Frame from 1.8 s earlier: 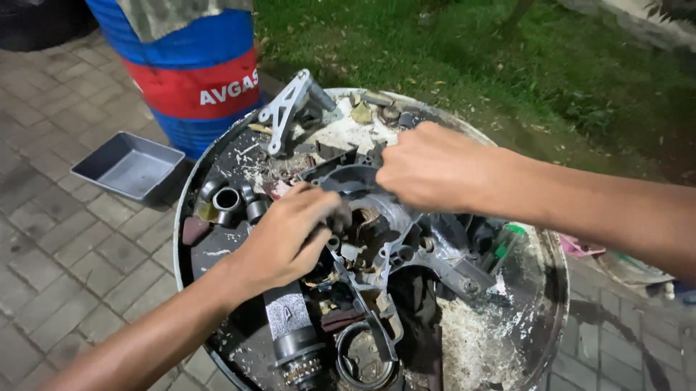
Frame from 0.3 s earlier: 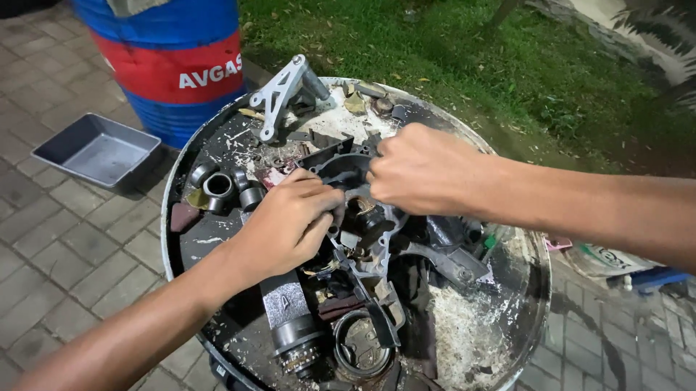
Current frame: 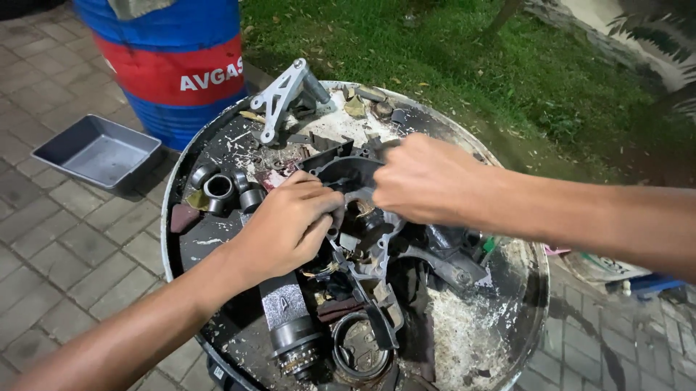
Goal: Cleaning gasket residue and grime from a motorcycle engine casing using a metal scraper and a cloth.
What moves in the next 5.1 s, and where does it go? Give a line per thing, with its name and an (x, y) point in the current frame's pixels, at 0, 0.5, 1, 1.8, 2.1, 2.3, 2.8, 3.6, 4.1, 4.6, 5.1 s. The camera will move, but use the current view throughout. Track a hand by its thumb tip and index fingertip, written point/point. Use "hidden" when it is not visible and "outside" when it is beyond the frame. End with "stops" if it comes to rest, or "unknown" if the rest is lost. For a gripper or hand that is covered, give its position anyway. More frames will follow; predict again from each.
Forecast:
gray metal engine casing: (368, 219) (367, 218) (366, 219) (365, 219) (366, 220) (364, 220) (364, 220) (378, 218) (373, 184) (373, 208) (387, 219)
thin dark scraper tool: hidden hidden hidden hidden hidden hidden hidden hidden hidden (408, 184) (434, 131)
left hand: (328, 214)/(333, 226) (326, 215)/(331, 226) (327, 215)/(329, 229) (326, 213)/(330, 226) (327, 214)/(336, 220) (327, 215)/(335, 224) (328, 211)/(334, 224) (346, 211)/(293, 175) (302, 128)/(311, 126) (355, 120)/(379, 119) (415, 129)/(424, 124)
right hand: (397, 183)/(428, 190) (400, 183)/(427, 183) (380, 171)/(412, 185) (397, 181)/(410, 172) (395, 177)/(415, 183) (392, 168)/(417, 176) (393, 163)/(415, 180) (374, 188)/(375, 142) (419, 144)/(425, 146) (423, 200)/(435, 202) (405, 145)/(406, 131)

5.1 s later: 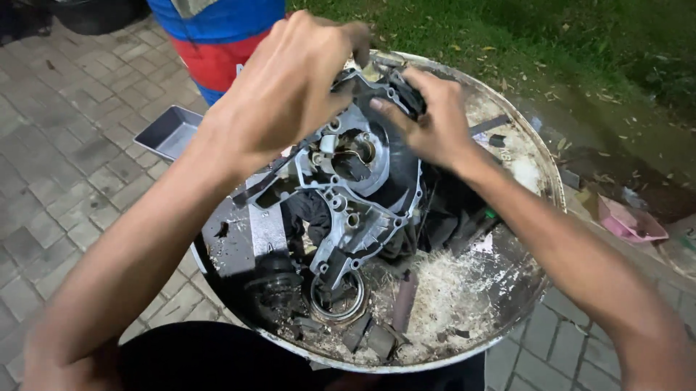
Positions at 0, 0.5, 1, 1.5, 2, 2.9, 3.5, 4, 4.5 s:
gray metal engine casing: (348, 174) (352, 159) (351, 148) (347, 147) (346, 149) (347, 150) (341, 149) stops
thin dark scraper tool: (405, 87) (437, 85) (448, 85) (452, 90) (455, 91) (453, 99) (448, 99) (419, 105) (387, 148)
left hand: (354, 81)/(359, 74) (375, 245)/(312, 211) (286, 194)/(298, 178) (318, 180)/(294, 174) (332, 179)/(289, 167) (324, 162)/(278, 79) (334, 168)/(280, 86) (340, 181)/(280, 87) (318, 162)/(280, 90)
right hand: (370, 102)/(381, 90) (396, 101)/(414, 114) (403, 106)/(427, 119) (402, 112)/(431, 124) (402, 115)/(428, 122) (403, 116)/(429, 124) (402, 116)/(425, 121) (449, 133)/(414, 93) (392, 160)/(385, 144)

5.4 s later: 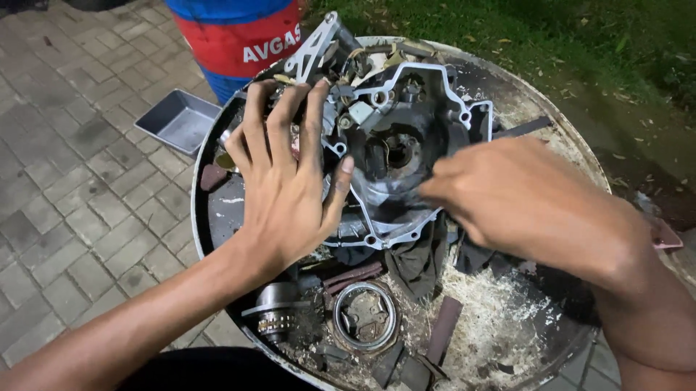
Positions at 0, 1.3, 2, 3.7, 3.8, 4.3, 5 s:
gray metal engine casing: (383, 155) (366, 149) (372, 147) (394, 165) stops
thin dark scraper tool: (411, 199) hidden hidden hidden (636, 7) (539, 68) (441, 152)
left hand: (351, 161)/(318, 82) (343, 187)/(313, 82) (343, 181)/(312, 82) (342, 193)/(325, 108) (347, 193)/(325, 106) (347, 193)/(320, 95) (343, 190)/(321, 102)
right hand: (462, 193)/(423, 204) (392, 159)/(378, 172) (405, 149)/(379, 162) unknown

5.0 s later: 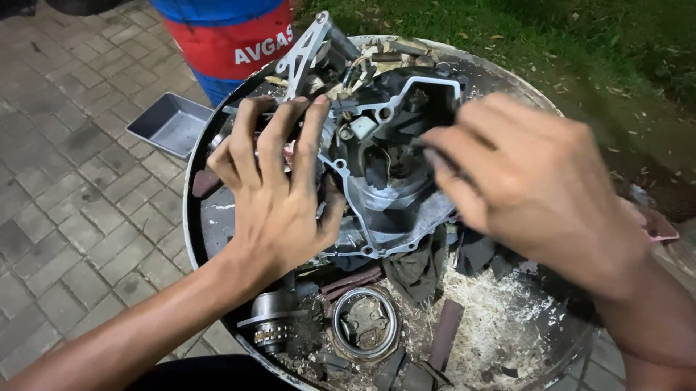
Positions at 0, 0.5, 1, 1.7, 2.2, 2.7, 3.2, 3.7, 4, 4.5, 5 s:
gray metal engine casing: (386, 167) (382, 165) (385, 170) (383, 167) (383, 167) (381, 163) (381, 165) (382, 166) (381, 164) (377, 156) (380, 153)
thin dark scraper tool: (438, 155) (423, 136) (431, 132) (430, 137) (422, 152) (429, 149) (430, 142) (420, 149) (422, 162) (426, 166) (411, 205)
left hand: (339, 194)/(313, 106) (337, 192)/(313, 102) (339, 192)/(319, 111) (337, 190)/(314, 104) (337, 192)/(314, 102) (331, 191)/(312, 98) (332, 193)/(313, 98) (331, 195)/(315, 103) (333, 192)/(313, 100) (329, 186)/(307, 88) (321, 182)/(307, 88)
right hand: (433, 151)/(426, 138) (428, 146)/(420, 133) (406, 144)/(408, 125) (435, 155)/(410, 136) (408, 160)/(400, 145) (418, 140)/(406, 131) (416, 132)/(409, 124) (405, 167)/(395, 147) (407, 161)/(395, 151) (418, 189)/(401, 175) (408, 211)/(390, 201)

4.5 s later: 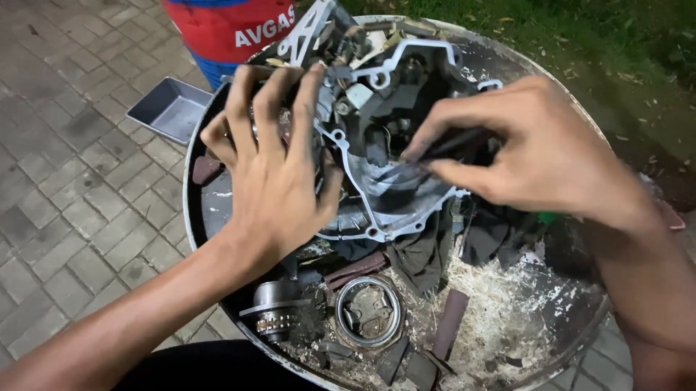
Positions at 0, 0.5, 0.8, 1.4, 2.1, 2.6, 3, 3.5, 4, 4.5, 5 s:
thin dark scraper tool: (435, 152) (419, 192) (422, 186) (421, 176) (368, 179) (383, 165) (395, 150) (391, 152) (388, 152) (387, 181) (382, 187)
right hand: (427, 177)/(408, 161) (415, 199)/(396, 189) (410, 205)/(395, 187) (417, 202)/(409, 174) (378, 194)/(364, 179) (377, 185)/(365, 167) (387, 173)/(389, 145) (397, 153)/(381, 136) (386, 181)/(389, 150) (390, 189)/(382, 159) (391, 207)/(376, 189)

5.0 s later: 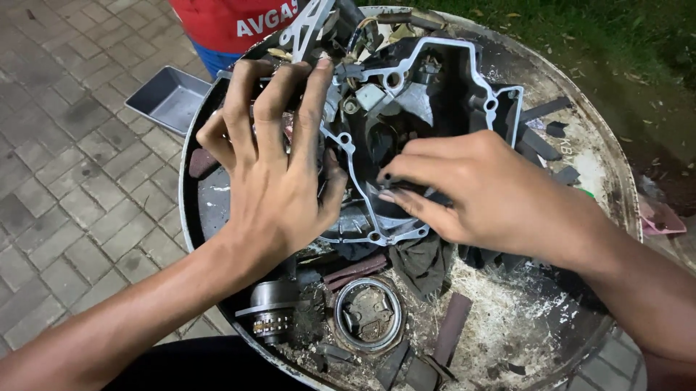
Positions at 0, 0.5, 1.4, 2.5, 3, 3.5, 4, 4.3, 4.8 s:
gray metal engine casing: (391, 141) (389, 139) (389, 141) (394, 145) (391, 147) (397, 142) (399, 149) (403, 155) (397, 147)
thin dark scraper tool: (386, 185) (416, 179) (450, 99) (492, 117) (484, 124) (466, 114) (479, 114) (487, 114) (501, 114)
right hand: (394, 205)/(380, 187) (402, 193)/(392, 176) (447, 104)/(444, 91) (453, 124)/(457, 83) (449, 109)/(444, 82) (454, 113)/(444, 86) (453, 98)/(444, 89) (450, 107)/(444, 97) (478, 121)/(458, 96)

